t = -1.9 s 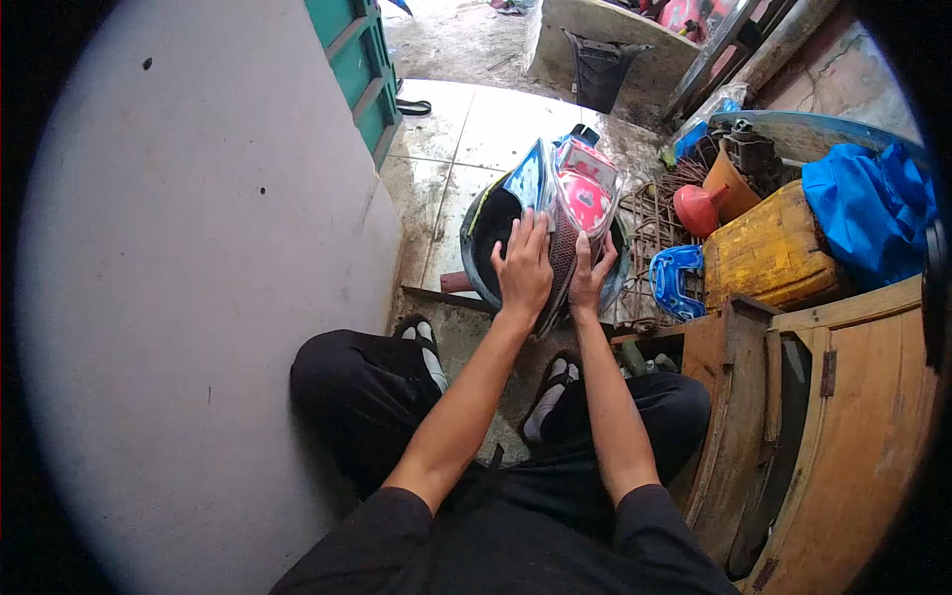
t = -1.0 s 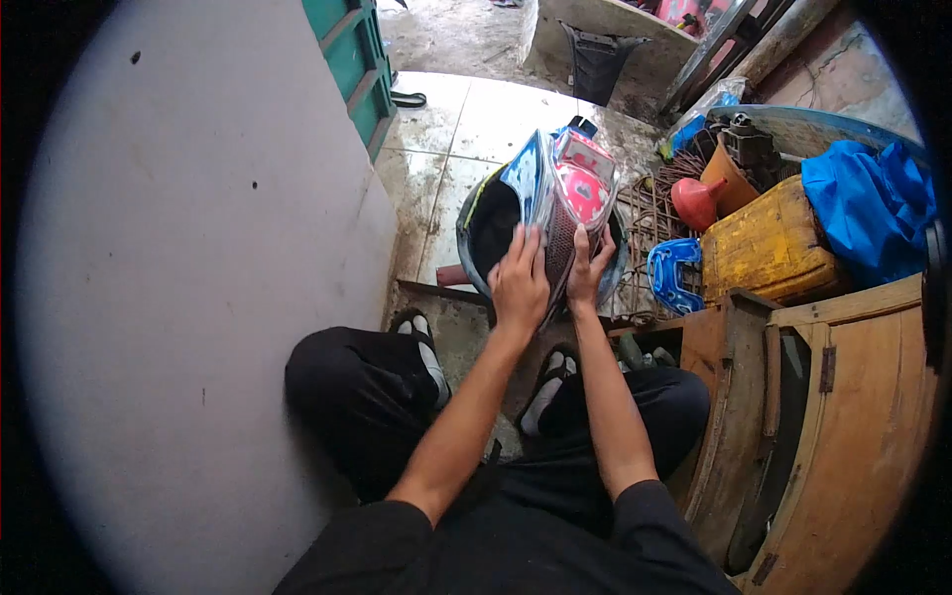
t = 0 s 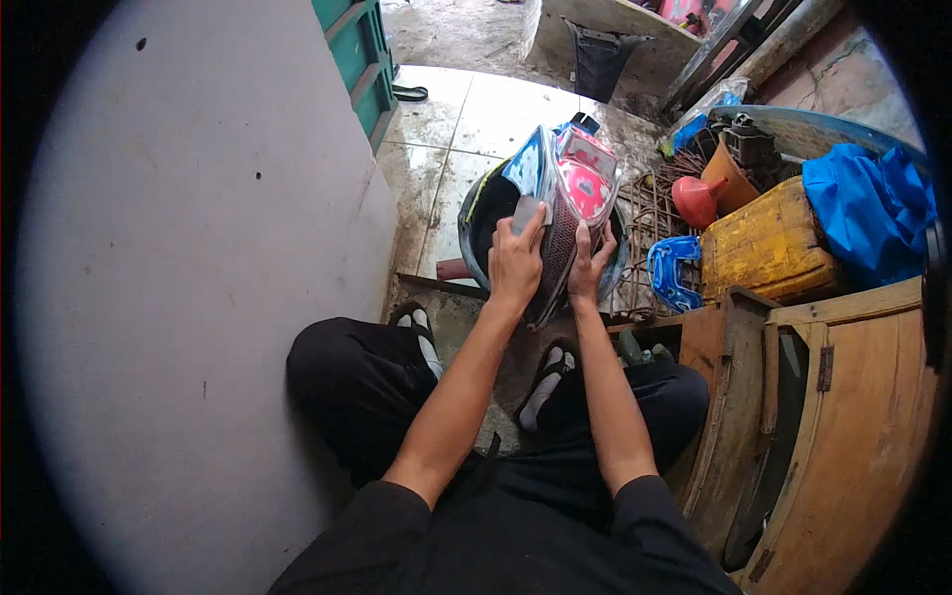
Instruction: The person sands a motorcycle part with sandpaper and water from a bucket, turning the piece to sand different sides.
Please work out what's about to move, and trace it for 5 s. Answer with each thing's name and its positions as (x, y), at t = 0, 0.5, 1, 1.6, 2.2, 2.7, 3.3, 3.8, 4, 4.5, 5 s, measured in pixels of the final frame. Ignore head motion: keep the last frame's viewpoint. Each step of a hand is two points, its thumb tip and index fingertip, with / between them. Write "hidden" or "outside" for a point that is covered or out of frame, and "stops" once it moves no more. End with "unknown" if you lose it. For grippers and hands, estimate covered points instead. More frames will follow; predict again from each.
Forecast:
small gray sandpaper piece: (528, 214) (527, 238) (529, 220) (532, 206) (526, 230) (511, 286) (512, 268) (520, 261) (522, 281) (523, 248) (521, 230)
left hand: (540, 231)/(542, 206) (538, 251)/(540, 229) (540, 234)/(543, 213) (544, 222)/(546, 196) (539, 247)/(539, 227) (526, 304)/(524, 276) (528, 288)/(517, 259) (534, 279)/(522, 252) (533, 299)/(520, 272) (539, 268)/(521, 240) (534, 242)/(517, 221)
right hand: (583, 227)/(603, 221) (585, 229)/(602, 221) (583, 227)/(603, 220) (583, 227)/(604, 220) (583, 226)/(604, 220) (584, 225)/(607, 218) (569, 220)/(576, 192) stops

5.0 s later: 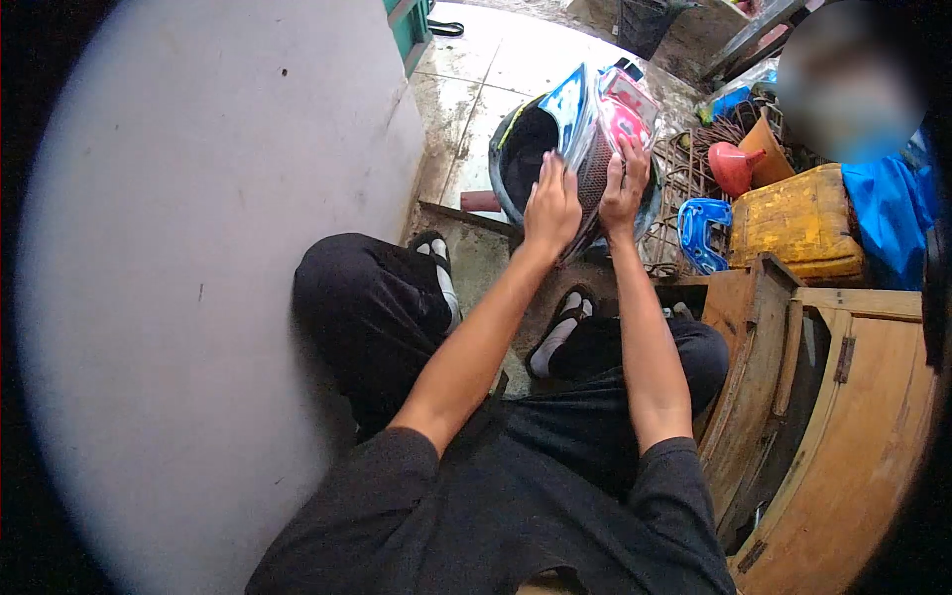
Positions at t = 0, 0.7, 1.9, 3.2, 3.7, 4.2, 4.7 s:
small gray sandpaper piece: (556, 161) (570, 180) hidden hidden hidden (561, 198) (559, 214)
left hand: (570, 173)/(552, 152) (580, 194)/(567, 165) (572, 165)/(561, 143) (571, 151)/(558, 135) (576, 188)/(558, 161) (572, 222)/(555, 193) (573, 244)/(557, 210)

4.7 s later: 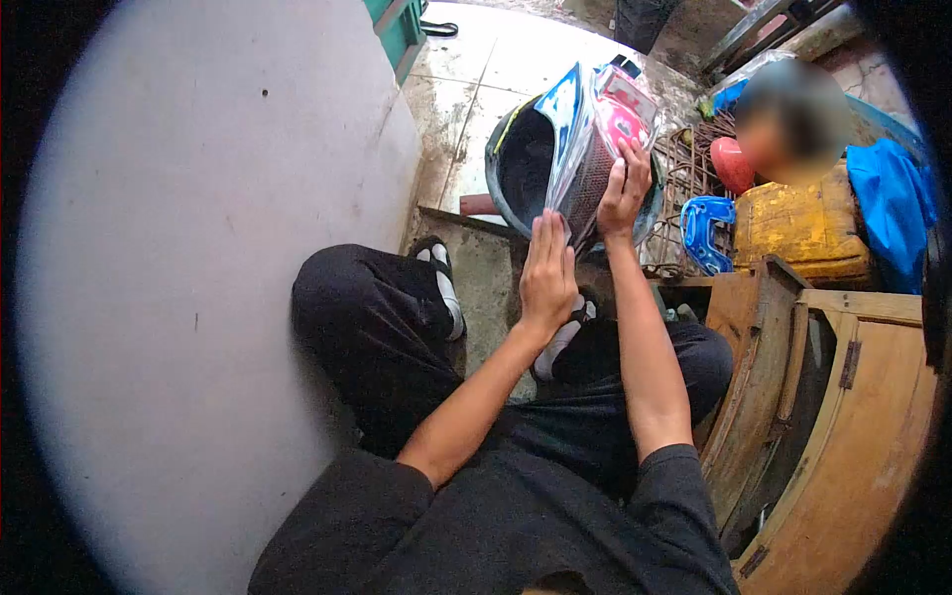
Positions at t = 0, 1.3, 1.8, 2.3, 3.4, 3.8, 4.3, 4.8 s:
small gray sandpaper piece: (556, 220) hidden hidden hidden (538, 250) (529, 262) (528, 226) (527, 250)
left hand: (571, 250)/(555, 215) (568, 222)/(549, 188) (567, 236)/(553, 200) (571, 268)/(561, 232) (550, 272)/(542, 243) (553, 277)/(546, 248) (550, 242)/(544, 215) (545, 259)/(542, 229)

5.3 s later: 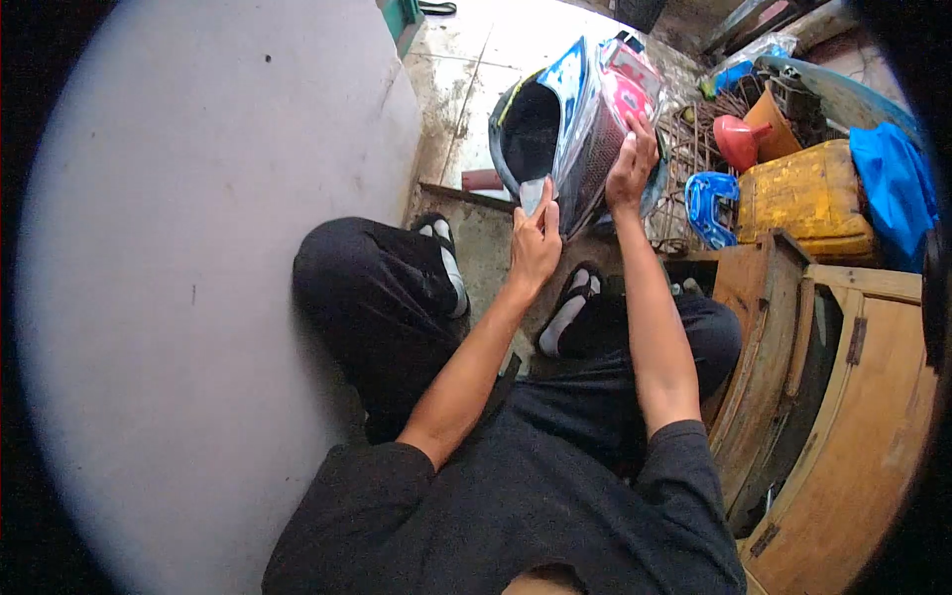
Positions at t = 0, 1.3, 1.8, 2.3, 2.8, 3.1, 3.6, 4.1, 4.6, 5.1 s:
small gray sandpaper piece: (534, 195) (533, 198) (540, 219) (538, 203) (539, 229) (546, 236) (536, 219) (534, 221) (535, 238) (536, 213)
left hand: (554, 206)/(548, 178) (551, 206)/(542, 181) (558, 224)/(554, 197) (557, 206)/(549, 184) (561, 237)/(554, 205) (563, 251)/(561, 221) (553, 229)/(544, 199) (553, 234)/(547, 204) (554, 251)/(552, 220) (553, 236)/(550, 204)

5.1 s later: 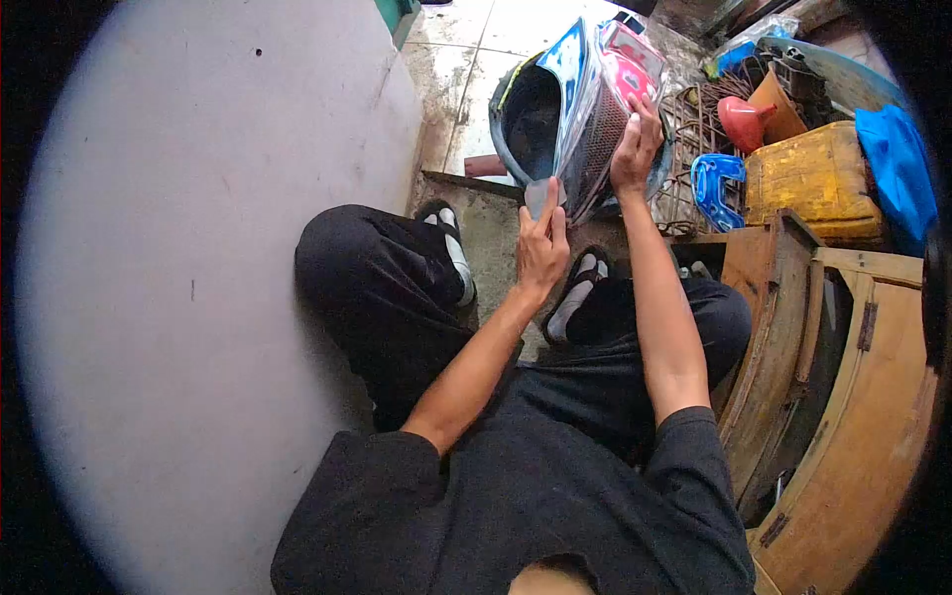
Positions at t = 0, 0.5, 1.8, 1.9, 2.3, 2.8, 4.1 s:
small gray sandpaper piece: (540, 196) (540, 214) (539, 194) (542, 217) (545, 219) (541, 216) (541, 209)

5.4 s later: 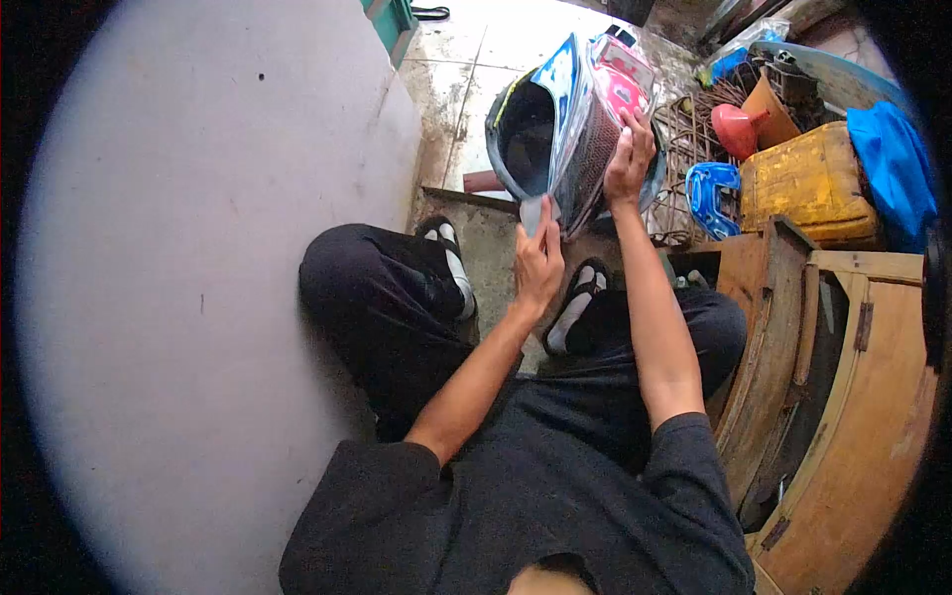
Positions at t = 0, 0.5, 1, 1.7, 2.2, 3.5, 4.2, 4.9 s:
small gray sandpaper piece: (533, 214) (539, 240) (538, 215) (544, 206) (538, 212) (536, 216) (538, 215) (555, 231)
left hand: (555, 230)/(548, 201) (560, 254)/(556, 224) (559, 232)/(552, 203) (565, 220)/(559, 191) (559, 228)/(551, 198) (558, 235)/(548, 207) (557, 233)/(548, 206) (570, 249)/(565, 216)

